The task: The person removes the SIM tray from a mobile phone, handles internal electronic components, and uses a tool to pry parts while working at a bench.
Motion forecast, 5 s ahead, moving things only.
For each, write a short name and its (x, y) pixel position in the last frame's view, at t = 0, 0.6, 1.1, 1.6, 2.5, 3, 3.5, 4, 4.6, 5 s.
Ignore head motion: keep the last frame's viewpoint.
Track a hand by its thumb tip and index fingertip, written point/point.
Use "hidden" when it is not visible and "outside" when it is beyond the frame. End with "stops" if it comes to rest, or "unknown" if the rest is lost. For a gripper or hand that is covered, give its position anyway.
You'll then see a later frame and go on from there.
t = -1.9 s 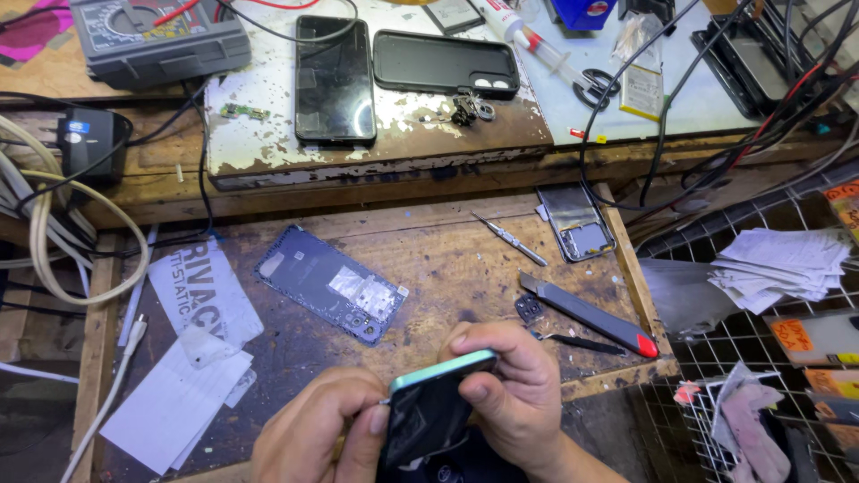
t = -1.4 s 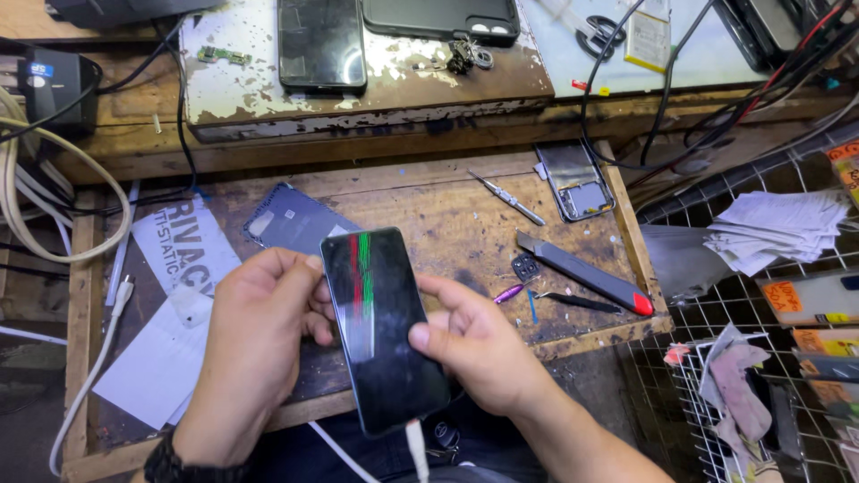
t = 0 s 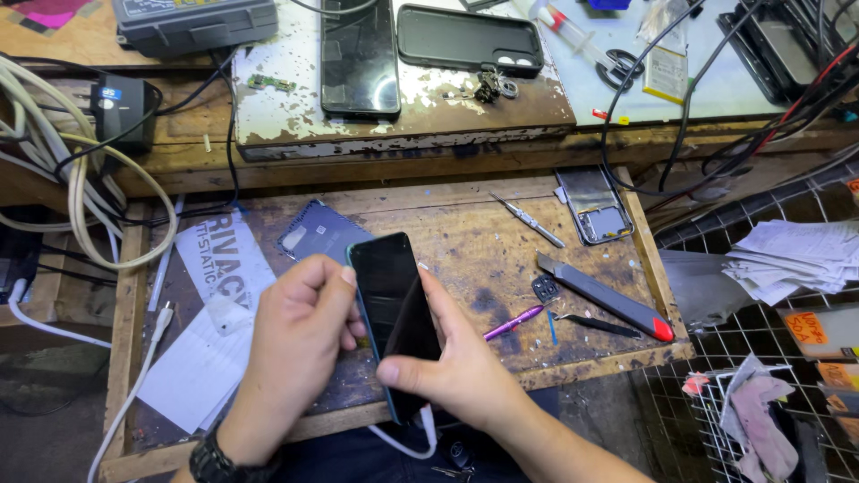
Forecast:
teal smartphone with back cover removed: (397, 322) (406, 322) (404, 335) (403, 338) (417, 336) (399, 335) (394, 366) (394, 374) stops
white charging cable: (424, 445) (415, 438) (418, 449) (419, 444) (417, 451) (416, 441) (396, 457) (378, 472) stops
left hand: (348, 272)/(353, 304) (365, 311)/(360, 337) (364, 315)/(367, 300) (364, 315)/(352, 290) (407, 332)/(368, 238) (420, 357)/(363, 257) (427, 365)/(362, 285) (422, 363)/(366, 291) stops
right hand: (383, 368)/(386, 274) (382, 385)/(416, 266) (395, 393)/(388, 279) (392, 396)/(389, 278) (423, 379)/(385, 289) (434, 373)/(427, 319) (437, 330)/(433, 330) (429, 324)/(429, 334) stops

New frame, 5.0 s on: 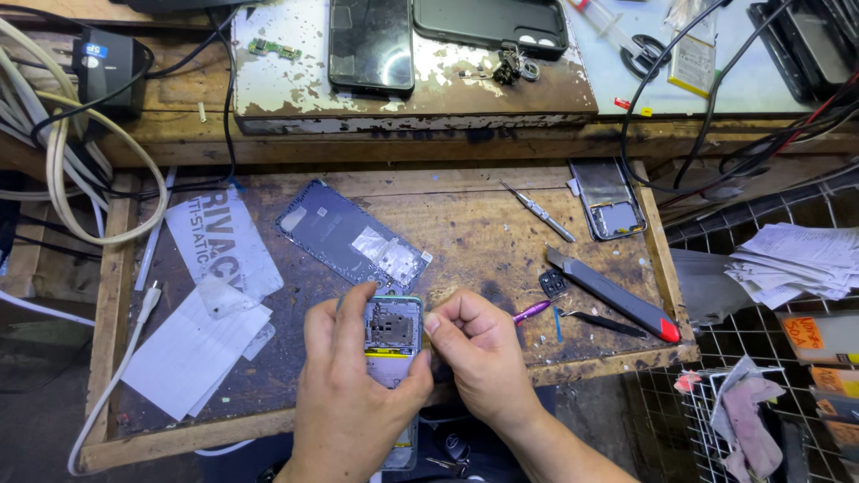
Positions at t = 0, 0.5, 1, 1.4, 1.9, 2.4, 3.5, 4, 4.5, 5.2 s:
teal smartphone with back cover removed: (392, 372) (392, 371) (388, 366) (382, 368) (384, 369) (389, 367) (388, 366) (383, 363) (355, 376) (378, 392)
small SIM tray: hidden hidden hidden hidden hidden hidden hidden hidden (448, 286) (460, 255)
white charging cable: (376, 478) (374, 480) (373, 477) (366, 478) (356, 480) (346, 481) (357, 478) (346, 480) hidden hidden
left hand: (424, 359)/(365, 282) (422, 357)/(366, 282) (423, 351)/(365, 277) (416, 351)/(357, 275) (416, 358)/(361, 277) (419, 362)/(372, 276) (423, 353)/(366, 271) (415, 354)/(362, 270) (381, 356)/(365, 276) (397, 392)/(397, 297)
right hand: (431, 319)/(432, 330) (431, 317)/(433, 327) (429, 311)/(432, 322) (426, 320)/(427, 331) (422, 319)/(426, 334) (434, 325)/(436, 337) (436, 320)/(435, 329) (434, 321)/(435, 334) (464, 283)/(462, 283) (522, 238)/(528, 221)

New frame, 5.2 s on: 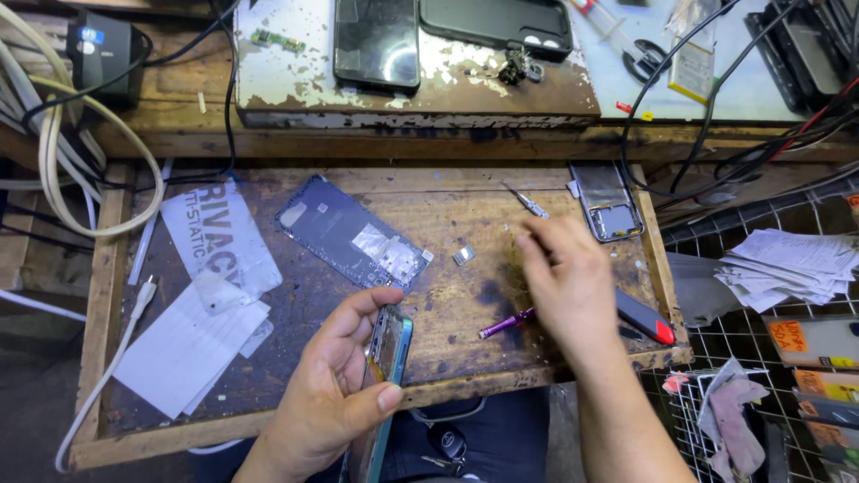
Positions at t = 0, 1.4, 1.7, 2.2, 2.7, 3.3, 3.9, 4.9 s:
teal smartphone with back cover removed: (380, 389) (394, 391) (398, 396) (402, 397) (404, 398) (404, 397) (401, 392) (402, 390)
purple precision screwdriver: (505, 325) (533, 382) (546, 412) (537, 361) (535, 347) (546, 349) (544, 358) (567, 411)
left hand: (400, 388)/(399, 294) (420, 397)/(424, 305) (427, 401)/(431, 311) (423, 400)/(445, 318) (425, 402)/(449, 322) (428, 407)/(450, 325) (425, 393)/(443, 318) (432, 391)/(444, 319)
right hand: (523, 238)/(529, 222) (509, 389)/(542, 361) (507, 406)/(521, 393) (498, 376)/(508, 360) (504, 369)/(514, 347) (512, 374)/(523, 347) (501, 373)/(517, 350) (493, 385)/(500, 373)

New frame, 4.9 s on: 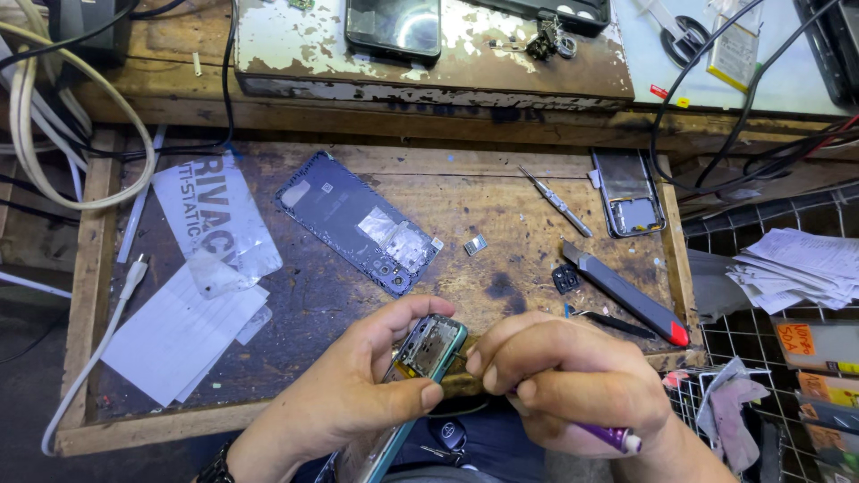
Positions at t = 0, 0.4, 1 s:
teal smartphone with back cover removed: (407, 389) (408, 390) (408, 409)
purple precision screwdriver: (591, 428) (573, 414) (570, 418)
left hand: (441, 394)/(453, 314) (439, 391)/(453, 311) (435, 425)/(457, 341)
right hand: (509, 394)/(522, 387) (513, 405)/(518, 391) (508, 413)/(527, 396)

